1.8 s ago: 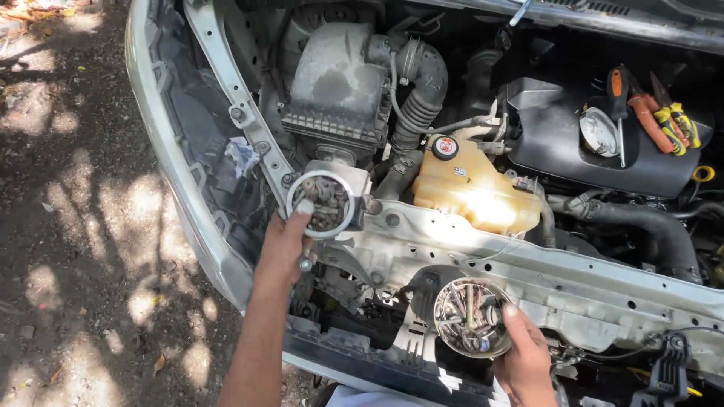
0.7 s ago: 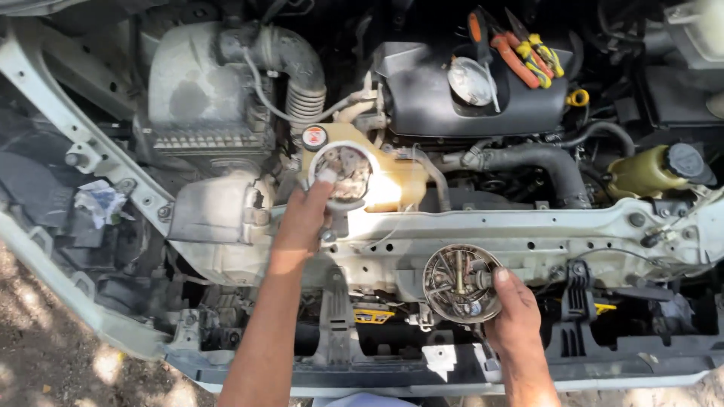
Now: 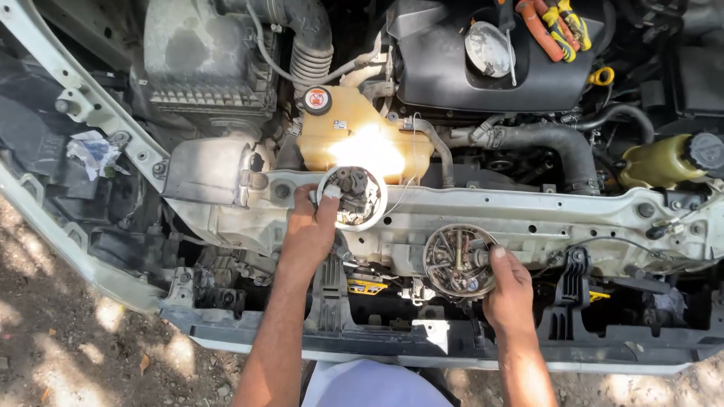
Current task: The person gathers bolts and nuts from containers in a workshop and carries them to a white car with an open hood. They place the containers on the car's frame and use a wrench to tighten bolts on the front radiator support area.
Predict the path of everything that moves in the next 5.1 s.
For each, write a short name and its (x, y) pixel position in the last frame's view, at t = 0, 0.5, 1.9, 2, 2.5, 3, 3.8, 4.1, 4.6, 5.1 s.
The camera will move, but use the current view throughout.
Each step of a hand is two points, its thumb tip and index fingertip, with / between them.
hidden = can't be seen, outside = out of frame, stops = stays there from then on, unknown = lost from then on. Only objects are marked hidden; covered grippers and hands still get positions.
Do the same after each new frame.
red and white plastic tub of bolts: (352, 198) (391, 249) (445, 267) stops
round metal tin of bolts: (463, 261) (515, 263) (510, 251) (508, 253) (507, 251) (507, 252) (590, 268) (564, 316) (559, 345) (517, 337)
metal socket wrench: (342, 236) (357, 240) (414, 344) (409, 342) (408, 341) (426, 345) (451, 355) (456, 363) (479, 378) (471, 382)
left hand: (332, 196)/(317, 188) (363, 240)/(357, 223) (435, 311)/(401, 283) (435, 318)/(406, 292) (429, 311)/(421, 302) (442, 316)/(440, 306) (475, 328)/(466, 327) (484, 337)/(473, 334) (509, 356)/(500, 355) (500, 359)/(487, 346)
right hand: (502, 253)/(482, 247) (563, 260)/(533, 247) (544, 241)/(540, 244) (544, 242)/(544, 243) (544, 248)/(546, 250) (541, 252)/(544, 253) (635, 270)/(631, 272) (611, 315)/(605, 318) (595, 345)/(592, 350) (556, 333)/(554, 337)

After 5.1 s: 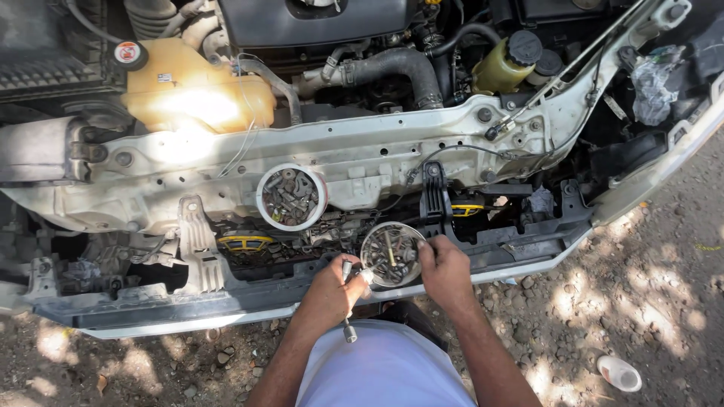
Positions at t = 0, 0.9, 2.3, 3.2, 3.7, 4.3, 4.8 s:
round metal tin of bolts: (394, 254) (394, 234) (195, 111) (166, 176) (160, 144) stops
metal socket wrench: (347, 302) (343, 279) (241, 299) (193, 250) (174, 224) (197, 262) (218, 278)
left hand: (369, 275)/(364, 268) (363, 245)/(370, 241) (246, 263)/(254, 254) (182, 218)/(184, 212) (170, 193)/(169, 180) (196, 216)/(213, 201) (210, 228)/(244, 225)
right hand: (425, 242)/(428, 248) (422, 218)/(426, 220) (222, 82)/(240, 84) (177, 147)/(193, 146) (181, 109)/(200, 106) (243, 175)/(242, 180) (302, 193)/(303, 188)

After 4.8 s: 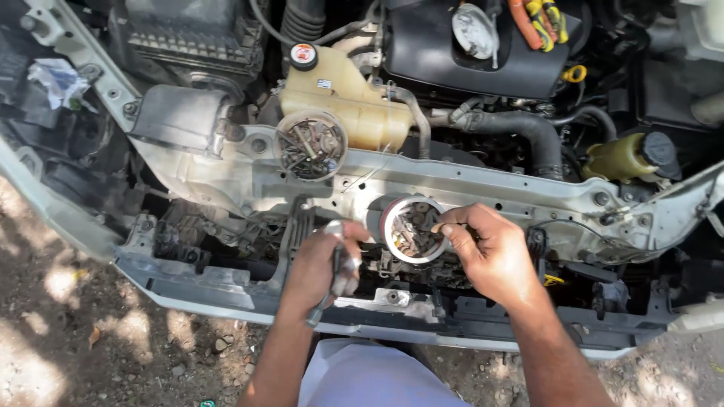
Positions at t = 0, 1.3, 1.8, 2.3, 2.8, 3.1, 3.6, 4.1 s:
metal socket wrench: (329, 283) (362, 285) (363, 290) (363, 288) (363, 289) (365, 289) (371, 297) (371, 295)
left hand: (336, 232)/(363, 237) (401, 265)/(382, 231) (400, 265)/(382, 231) (400, 265)/(382, 231) (402, 264)/(384, 229) (402, 264)/(380, 229) (404, 265)/(384, 233) (404, 264)/(387, 232)
right hand: (447, 228)/(446, 223) (421, 234)/(421, 216) (419, 244)/(419, 232) (435, 243)/(447, 220) (426, 220)/(441, 213) (467, 225)/(457, 221) (430, 252)/(432, 222) (422, 251)/(436, 211)

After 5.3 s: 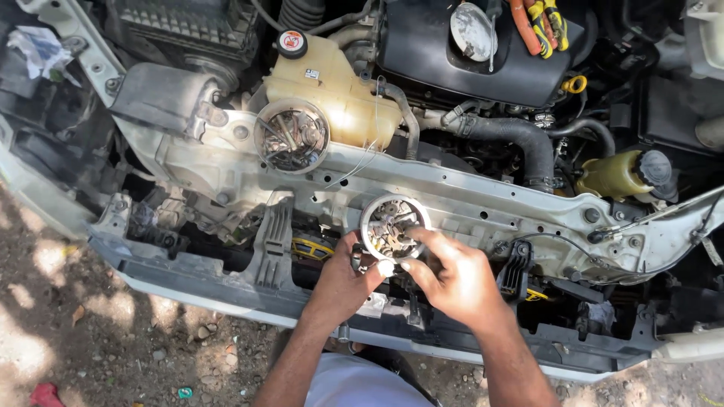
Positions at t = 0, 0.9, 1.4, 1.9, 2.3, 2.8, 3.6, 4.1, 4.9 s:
red and white plastic tub of bolts: (395, 228) (403, 232) (389, 232) (397, 235) (509, 244) (556, 294) (502, 332) (692, 270) (694, 238)
round metal tin of bolts: (291, 136) (291, 136) (291, 136) (291, 136) (290, 137) (376, 221) (377, 234) (371, 230) (383, 235)
metal socket wrench: (348, 296) (261, 271) (307, 278) (309, 258) (261, 206) (313, 270) (323, 280) (326, 285) (314, 298)
left hand: (387, 265)/(371, 235) (303, 249)/(311, 236) (349, 253)/(346, 231) (333, 219)/(340, 209) (275, 160)/(285, 182) (344, 236)/(347, 243) (353, 252)/(344, 271) (357, 254)/(350, 266) (360, 262)/(353, 269)
right hand: (406, 263)/(412, 231) (427, 247)/(443, 230) (414, 250)/(415, 225) (412, 256)/(411, 226) (517, 277)/(516, 249) (564, 330)/(564, 309) (513, 361)/(513, 341) (700, 303)/(683, 297) (713, 262)/(685, 267)

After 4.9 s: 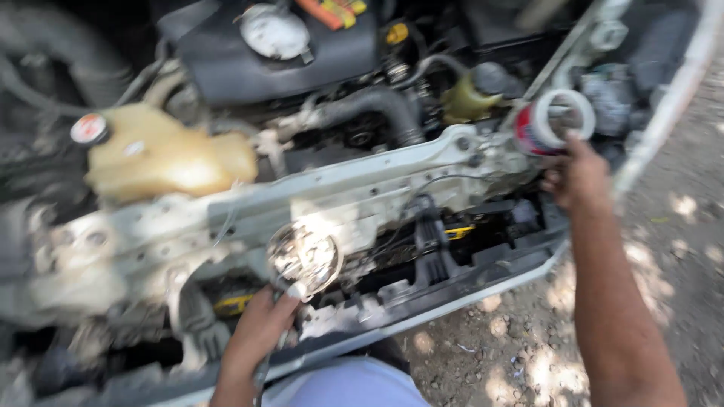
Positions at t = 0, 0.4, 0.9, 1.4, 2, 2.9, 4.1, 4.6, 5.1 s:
red and white plastic tub of bolts: (554, 122) (531, 128) stops
left hand: (296, 294)/(296, 301) (293, 292)/(298, 293) (304, 305)/(305, 292) (298, 300)/(304, 288) (299, 302)/(301, 287) (299, 302)/(301, 291) (299, 298)/(298, 290) (298, 299)/(301, 288) (300, 298)/(307, 288)
right hand: (575, 136)/(559, 150) (434, 234)/(435, 216) (299, 287)/(301, 251) (319, 269)/(317, 257) (317, 250)/(319, 237) (307, 252)/(311, 242) (313, 285)/(304, 266) (318, 270)/(325, 259) (316, 298)/(315, 275)

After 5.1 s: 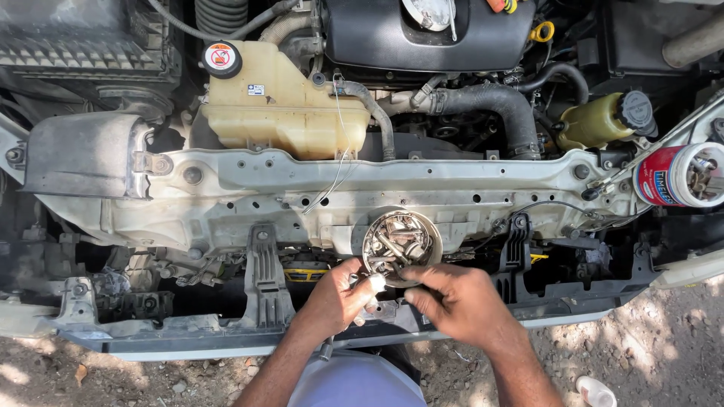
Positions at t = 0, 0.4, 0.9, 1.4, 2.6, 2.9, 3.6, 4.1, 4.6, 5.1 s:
metal socket wrench: (338, 319) (337, 319) (336, 318) (337, 319) (341, 319) (340, 320) (342, 319) (342, 318) (335, 324) (353, 338)
small bolt with washer: hidden hidden hidden hidden hidden hidden hidden hidden (420, 261) (405, 283)
left hand: (379, 284)/(382, 274) (376, 285)/(381, 275) (373, 281)/(376, 270) (377, 280)/(378, 274) (376, 284)/(378, 273) (377, 282)/(378, 272) (381, 283)/(382, 276) (379, 280)/(380, 272) (375, 289)/(372, 287) (397, 299)/(398, 281)
right hand: (410, 293)/(410, 268) (410, 298)/(435, 249) (365, 326)/(380, 259) (405, 303)/(427, 260) (434, 282)/(434, 262) (395, 301)/(417, 243) (409, 258)/(407, 245) (420, 258)/(424, 247) (436, 263)/(424, 258) (418, 288)/(415, 279)

